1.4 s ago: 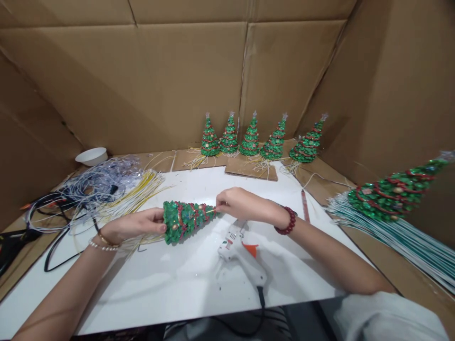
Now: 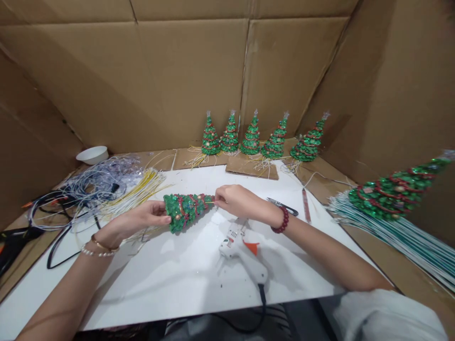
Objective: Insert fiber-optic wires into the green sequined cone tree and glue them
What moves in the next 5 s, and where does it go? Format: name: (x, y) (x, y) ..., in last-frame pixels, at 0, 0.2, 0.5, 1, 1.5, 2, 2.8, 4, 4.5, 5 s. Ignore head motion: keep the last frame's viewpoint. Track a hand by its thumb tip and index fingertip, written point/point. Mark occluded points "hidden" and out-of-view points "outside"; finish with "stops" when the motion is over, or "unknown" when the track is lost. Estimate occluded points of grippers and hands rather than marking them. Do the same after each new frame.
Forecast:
green sequined cone tree: (185, 210) (183, 210) (180, 206) (175, 213) (178, 213) (189, 210) (192, 212) (187, 209) stops
right hand: (216, 202)/(220, 206) (216, 202)/(216, 206) (210, 199)/(206, 198) (206, 212)/(209, 213) (209, 213)/(215, 207) (221, 204)/(227, 203) (224, 205)/(229, 206) (217, 206)/(220, 207) (217, 201)/(219, 203) (217, 201)/(218, 206)

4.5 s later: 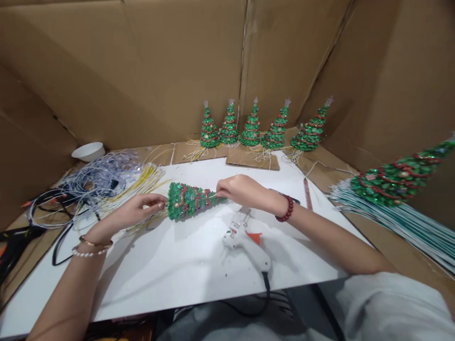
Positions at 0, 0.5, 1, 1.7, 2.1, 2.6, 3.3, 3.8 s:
left hand: (168, 207)/(168, 208) (165, 204)/(161, 211) (174, 205)/(179, 206) (170, 207)/(176, 209) (173, 205)/(181, 202) (177, 206)/(181, 205) (192, 209)/(191, 208) (193, 210)/(193, 216)

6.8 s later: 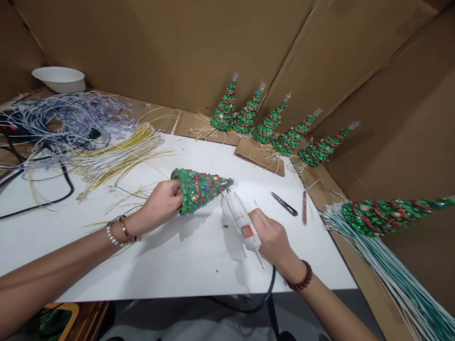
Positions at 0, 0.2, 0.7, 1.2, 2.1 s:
left hand: (189, 199)/(184, 201) (188, 198)/(182, 201) (187, 197)/(181, 201) (187, 198)/(181, 202) (194, 195)/(191, 194)
right hand: (253, 221)/(248, 227) (253, 220)/(250, 229) (252, 220)/(250, 229) (252, 220)/(251, 229) (228, 179)/(228, 183)

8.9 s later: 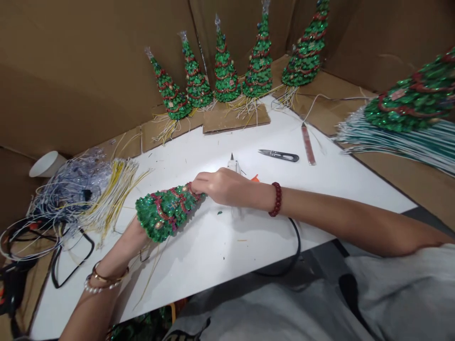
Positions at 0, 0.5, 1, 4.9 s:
left hand: (174, 223)/(166, 221) (174, 213)/(174, 197) unknown
right hand: (205, 186)/(198, 194) (202, 186)/(198, 194) (206, 187)/(196, 196) (197, 200)/(191, 194)

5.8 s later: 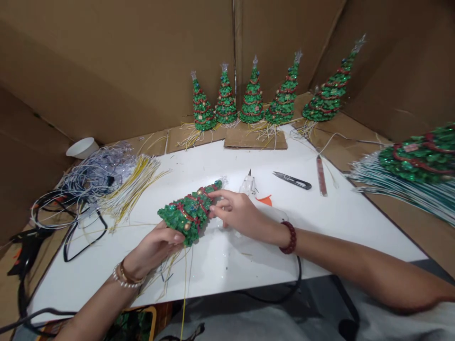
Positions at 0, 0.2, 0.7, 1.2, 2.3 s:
green sequined cone tree: (189, 212) (190, 212) (191, 211) (193, 211) (168, 237)
left hand: (184, 238)/(184, 231) (184, 240)/(182, 237) (188, 234)/(186, 228) (188, 241)/(189, 237) (178, 267)/(172, 259)
right hand: (212, 208)/(206, 198) (212, 209)/(206, 197) (211, 207)/(206, 193) (210, 211)/(208, 192) (229, 180)/(216, 175)

